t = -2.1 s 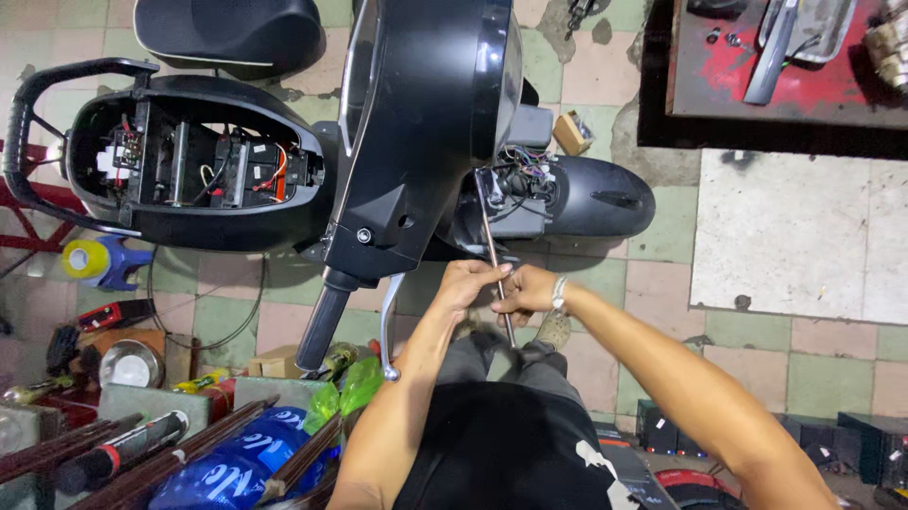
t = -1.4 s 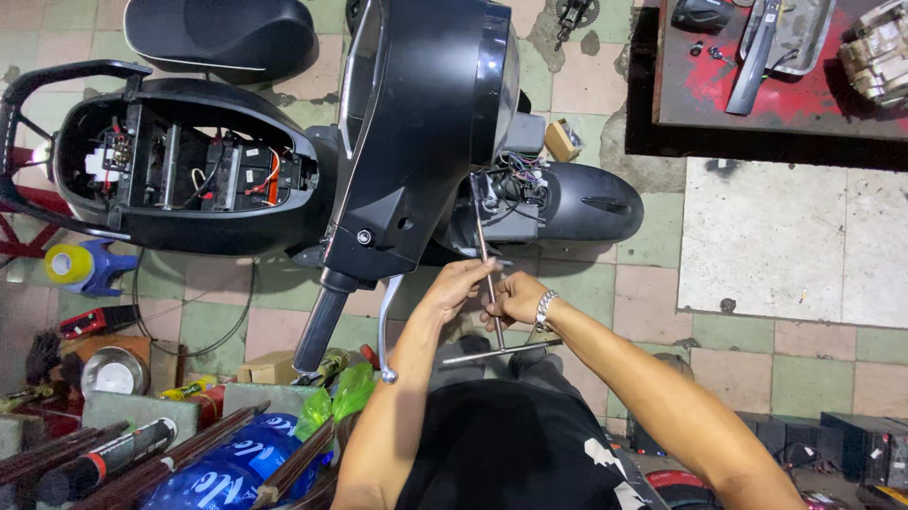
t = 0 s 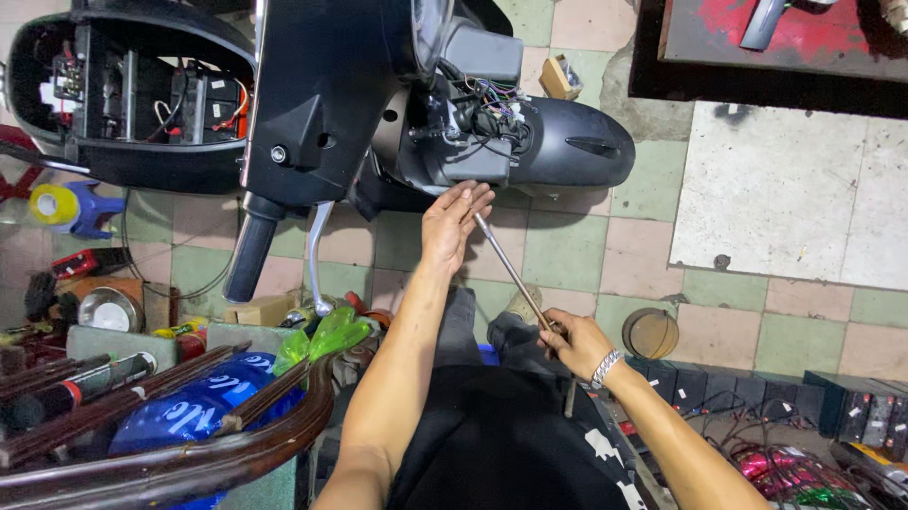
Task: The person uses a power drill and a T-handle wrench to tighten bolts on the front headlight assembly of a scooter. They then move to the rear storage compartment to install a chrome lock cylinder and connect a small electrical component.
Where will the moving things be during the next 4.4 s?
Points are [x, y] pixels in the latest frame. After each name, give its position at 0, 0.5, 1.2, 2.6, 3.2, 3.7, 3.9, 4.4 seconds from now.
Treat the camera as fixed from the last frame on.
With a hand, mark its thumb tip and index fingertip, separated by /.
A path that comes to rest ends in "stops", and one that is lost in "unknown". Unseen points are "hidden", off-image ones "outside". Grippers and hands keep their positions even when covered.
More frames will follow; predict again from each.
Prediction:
metal T-handle wrench: [516, 278] [513, 280] [486, 254] [510, 241] [487, 211] [471, 192] [468, 189] [469, 201]
left hand: [466, 192]/[474, 184] [465, 192]/[477, 184] [471, 167]/[462, 156] [467, 167]/[476, 168] [481, 162]/[469, 148] [456, 151]/[445, 132] [455, 152]/[446, 134] [489, 202]/[466, 170]
right hand: [542, 333]/[544, 332] [539, 332]/[533, 335] [494, 294]/[487, 286] [530, 286]/[521, 279] [497, 258]/[490, 252] [494, 238]/[481, 238] [490, 236]/[478, 241] [466, 235]/[459, 244]

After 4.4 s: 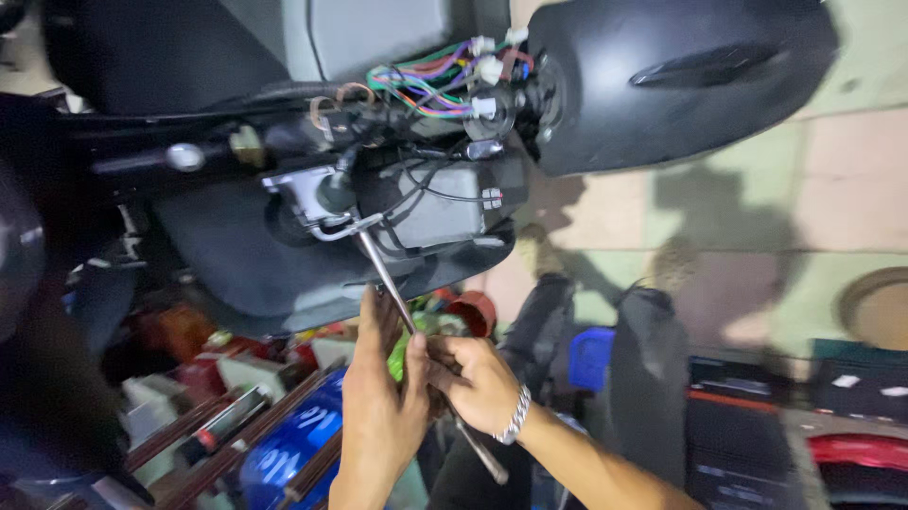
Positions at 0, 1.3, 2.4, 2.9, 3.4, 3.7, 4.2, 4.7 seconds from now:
metal T-handle wrench: [404, 315] [407, 320] [418, 328] [399, 340] [427, 319] [390, 350] [413, 326] [411, 333]
left hand: [417, 333]/[373, 282] [418, 333]/[422, 339] [416, 324]/[424, 332] [418, 311]/[423, 318] [418, 345]/[436, 343] [423, 337]/[431, 344] [425, 336]/[431, 346] [413, 412]/[425, 409]
right hand: [418, 360]/[417, 366] [433, 506]/[462, 496] [454, 432]/[464, 426] [417, 460]/[458, 463] [479, 395]/[467, 401] [411, 496]/[405, 487] [434, 403]/[448, 393] [428, 408]/[439, 392]

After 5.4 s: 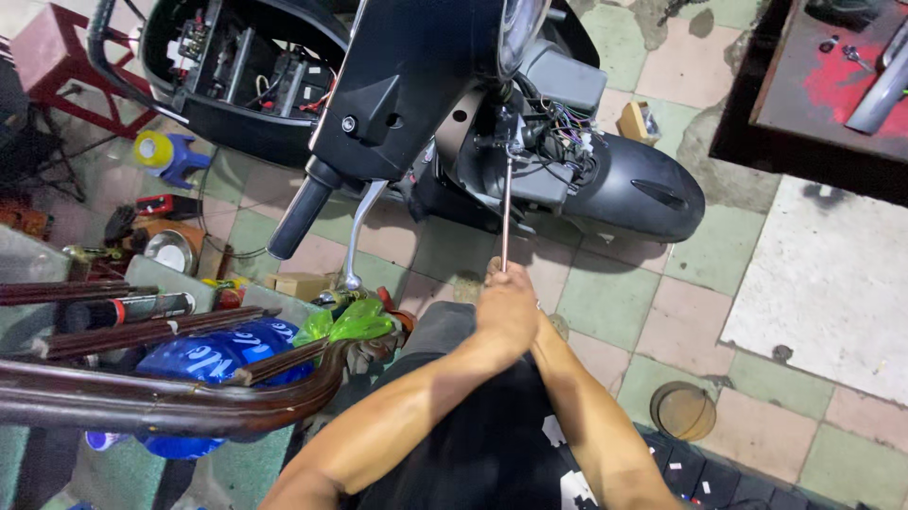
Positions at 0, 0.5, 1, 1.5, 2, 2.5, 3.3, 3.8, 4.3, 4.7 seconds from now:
metal T-handle wrench: [506, 227] [506, 220] [501, 217] [502, 220] [500, 227] [500, 219] [486, 212] [486, 222] [489, 218] [490, 209]
left hand: [518, 299]/[505, 274] [509, 300]/[487, 291] [495, 315]/[489, 239] [518, 309]/[499, 270] [523, 281]/[491, 268] [507, 227]/[510, 235] [486, 239]/[499, 250] [474, 269]/[476, 300] [473, 293]/[467, 282] [481, 284]/[471, 274]
right hand: [492, 282]/[496, 277] [510, 278]/[502, 267] [497, 273]/[495, 272] [501, 273]/[491, 268] [503, 279]/[487, 270] [492, 292]/[488, 295] [470, 264]/[486, 249] [494, 275]/[474, 269] [476, 256]/[484, 270] [484, 258]/[476, 272]

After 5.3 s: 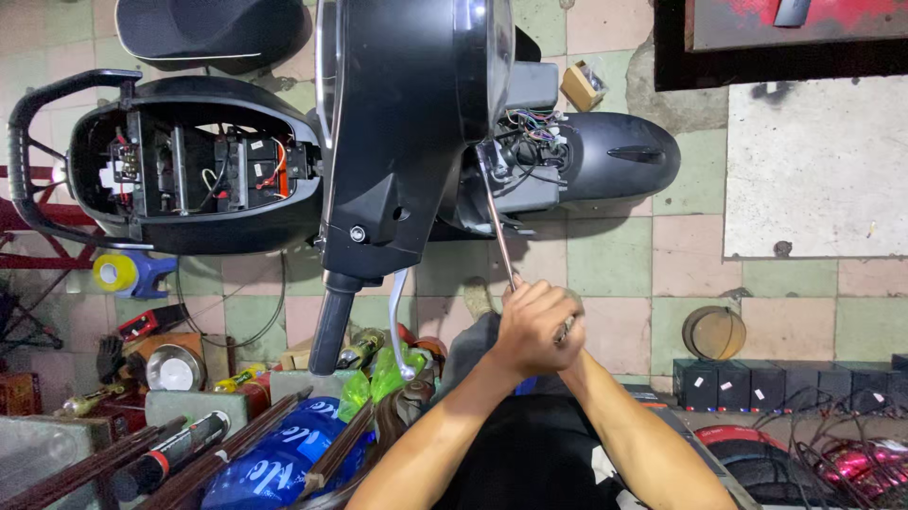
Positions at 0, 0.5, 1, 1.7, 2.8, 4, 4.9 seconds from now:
metal T-handle wrench: [502, 244] [504, 246] [513, 247] [597, 249] [665, 210] [721, 14] [718, 4]
left hand: [577, 323]/[575, 316] [615, 321]/[604, 313] [567, 290]/[555, 266] [502, 174]/[509, 183] [604, 276]/[603, 275] [756, 99]/[753, 97] [682, 203]/[672, 204]
right hand: [540, 284]/[525, 297] [520, 278]/[520, 307] [529, 306]/[533, 340] [600, 301]/[614, 333] [631, 275]/[627, 283] [740, 50]/[745, 44] [692, 148]/[680, 145]

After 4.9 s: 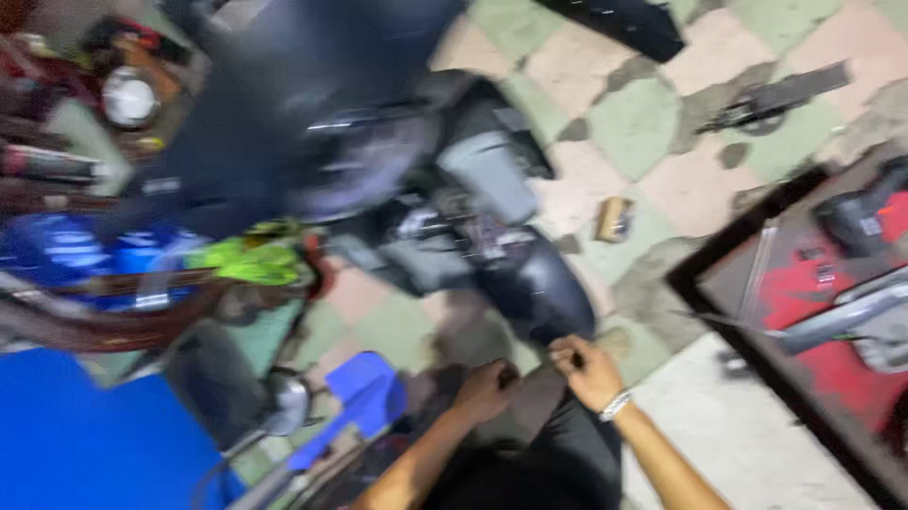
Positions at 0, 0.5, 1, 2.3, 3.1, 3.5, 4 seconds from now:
round chrome lock cylinder cap: hidden hidden [319, 112] hidden [268, 106] [314, 127] hidden
left hand: [519, 382]/[516, 374] [312, 301]/[314, 301] [286, 188]/[290, 186] [424, 164]/[438, 157] [248, 75]/[267, 89] [297, 117]/[307, 119] [418, 158]/[424, 149]
right hand: [560, 357]/[559, 345] [306, 320]/[313, 313] [281, 187]/[285, 184] [307, 168]/[314, 171] [244, 109]/[253, 108] [264, 129]/[274, 128] [314, 147]/[326, 153]

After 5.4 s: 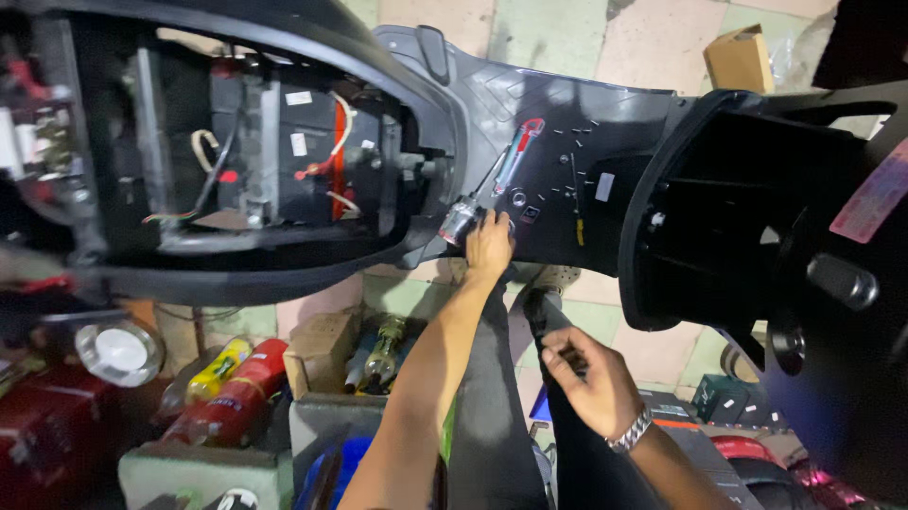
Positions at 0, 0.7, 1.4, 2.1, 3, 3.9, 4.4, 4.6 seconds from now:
round chrome lock cylinder cap: hidden [554, 269] [578, 428] [601, 480] [665, 404] [788, 353] hidden hidden
left hand: [505, 234]/[501, 220] [524, 264]/[548, 252] [540, 384]/[567, 366] [571, 455]/[570, 398] [663, 421]/[642, 364] [786, 362]/[780, 313] [802, 318]/[781, 345] [795, 331]/[779, 329]
right hand: [546, 356]/[548, 344] [585, 338]/[604, 290] [584, 412]/[585, 376] [605, 437]/[621, 412] [660, 383]/[683, 387] [739, 432]/[749, 423] [782, 436]/[789, 433] [783, 449]/[789, 445]

